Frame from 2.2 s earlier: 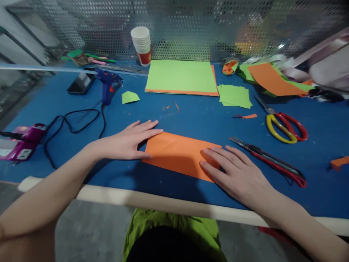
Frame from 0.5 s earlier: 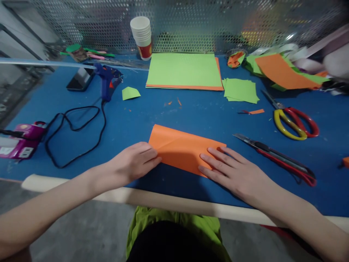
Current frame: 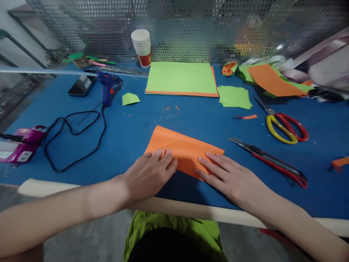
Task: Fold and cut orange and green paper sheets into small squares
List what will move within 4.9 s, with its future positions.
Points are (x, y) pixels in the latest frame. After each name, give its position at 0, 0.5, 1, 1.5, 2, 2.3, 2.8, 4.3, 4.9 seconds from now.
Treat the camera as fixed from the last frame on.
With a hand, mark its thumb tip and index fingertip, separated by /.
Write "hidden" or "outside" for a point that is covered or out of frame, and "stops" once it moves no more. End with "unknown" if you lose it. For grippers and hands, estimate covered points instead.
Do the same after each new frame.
folded orange paper sheet: (184, 153) (185, 153) (186, 154) (186, 154) (184, 153) (184, 153) (182, 151) (191, 128) (186, 148)
left hand: (165, 166)/(172, 160) (182, 153)/(175, 156) (185, 154)/(188, 151) (179, 155)/(191, 142) (181, 152)/(175, 134) (176, 156)/(166, 130) (171, 144)/(172, 126) (158, 101)/(158, 99) (182, 137)/(184, 133)
right hand: (214, 177)/(197, 170) (205, 173)/(196, 167) (198, 156)/(187, 145) (197, 156)/(191, 137) (198, 157)/(193, 137) (195, 165)/(199, 142) (187, 165)/(192, 136) (204, 143)/(205, 140) (196, 127)/(199, 137)

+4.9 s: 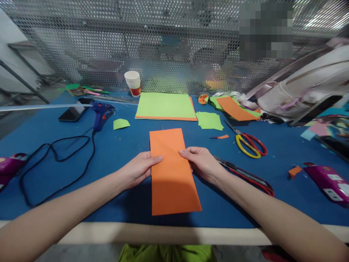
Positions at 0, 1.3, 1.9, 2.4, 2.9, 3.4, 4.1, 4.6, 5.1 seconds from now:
folded orange paper sheet: (172, 169) (162, 157) (162, 162) (158, 163) (170, 161) (173, 162) (173, 171) (171, 174) (169, 171)
left hand: (168, 159)/(170, 154) (170, 177)/(173, 163) (158, 156)/(160, 145) (156, 156)/(157, 141) (163, 155)/(162, 150) (169, 161)/(168, 152) (162, 158)/(163, 154) (158, 156)/(160, 153) (154, 151)/(161, 149)
right hand: (178, 150)/(183, 157) (216, 159)/(214, 153) (199, 168)/(194, 161) (191, 150)/(184, 151) (193, 145)/(188, 141) (180, 162)/(179, 159) (185, 162)/(181, 157) (187, 163)/(179, 160) (189, 162)/(177, 161)

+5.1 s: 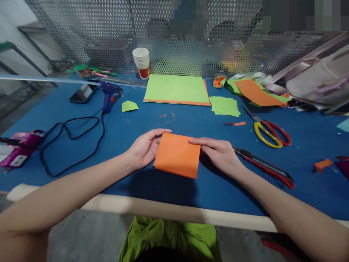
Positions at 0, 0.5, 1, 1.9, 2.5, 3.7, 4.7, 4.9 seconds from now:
folded orange paper sheet: (178, 154) (178, 155) (182, 144) (197, 152) (192, 141) (192, 148) (190, 148) (183, 146)
left hand: (163, 133)/(170, 132) (169, 140)/(169, 131) (169, 136)/(166, 129) (183, 141)/(176, 143) (186, 126)/(188, 131) (181, 130)/(181, 134) (182, 128)/(173, 135) (172, 130)/(166, 138)
right hand: (200, 146)/(187, 144) (199, 147)/(188, 141) (195, 140)/(195, 142) (202, 134)/(201, 137) (201, 129)/(200, 134) (207, 134)/(204, 140) (205, 134)/(200, 139) (195, 134)/(193, 138)

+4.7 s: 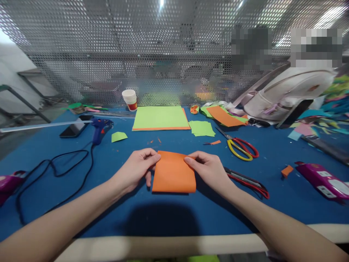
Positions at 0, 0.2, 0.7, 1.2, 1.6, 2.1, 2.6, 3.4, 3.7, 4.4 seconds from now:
left hand: (164, 155)/(159, 162) (158, 156)/(154, 164) (156, 161)/(154, 161) (164, 168)/(170, 170) (162, 170)/(171, 169) (164, 184)/(169, 171) (162, 184)/(167, 164) (162, 187)/(169, 162) (160, 177)/(167, 164) (156, 169)/(164, 167)
right hand: (185, 158)/(183, 162) (179, 158)/(178, 161) (177, 160)/(180, 162) (177, 158)/(177, 163) (176, 161)/(174, 160) (174, 197)/(162, 163) (179, 210)/(161, 174) (196, 238)/(171, 191) (179, 222)/(163, 180) (176, 242)/(155, 195)

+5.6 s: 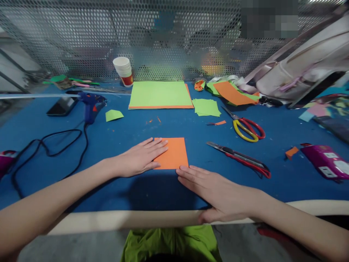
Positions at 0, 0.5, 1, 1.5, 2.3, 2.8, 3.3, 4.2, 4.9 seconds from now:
small folded green paper piece: (114, 115) (114, 115) (114, 115) (114, 115) (114, 115) (114, 115) (116, 113) (130, 132) (133, 125)
left hand: (159, 165)/(166, 149) (157, 204)/(166, 173) (160, 155)/(166, 152) (167, 156)/(165, 140) (165, 163)/(165, 145) (152, 155)/(155, 139) (117, 119)/(124, 114) (132, 111)/(136, 114) (127, 122)/(131, 116)
right hand: (195, 226)/(177, 181) (196, 224)/(177, 181) (183, 155)/(170, 142) (165, 158)/(168, 140) (170, 164)/(171, 143) (174, 164)/(174, 145) stops

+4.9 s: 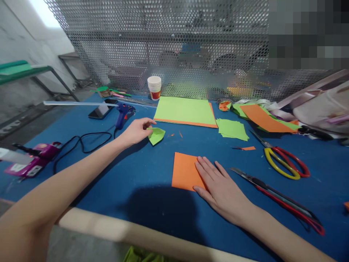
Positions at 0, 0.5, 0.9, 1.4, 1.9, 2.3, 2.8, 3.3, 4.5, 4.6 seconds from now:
folded orange paper sheet: (188, 171) (188, 171) (189, 171) (189, 173) (189, 172) (188, 172) (189, 172) (191, 167) (189, 158) (189, 158)
left hand: (153, 132)/(156, 127) (149, 128)/(151, 121) (198, 194)/(201, 171) (191, 195)/(186, 166) (177, 170)/(179, 157) (174, 174)/(177, 161) (175, 186)/(176, 160) (176, 169)/(178, 148) (174, 166)/(180, 169) (172, 169)/(179, 172)
right hand: (193, 187)/(193, 164) (193, 186)/(193, 164) (193, 187)/(192, 164) (195, 186)/(197, 163) (198, 183)/(198, 161) (200, 181)/(198, 164) (201, 180)/(198, 163) (203, 166)/(200, 149) (208, 175)/(205, 152) (208, 176)/(199, 166)

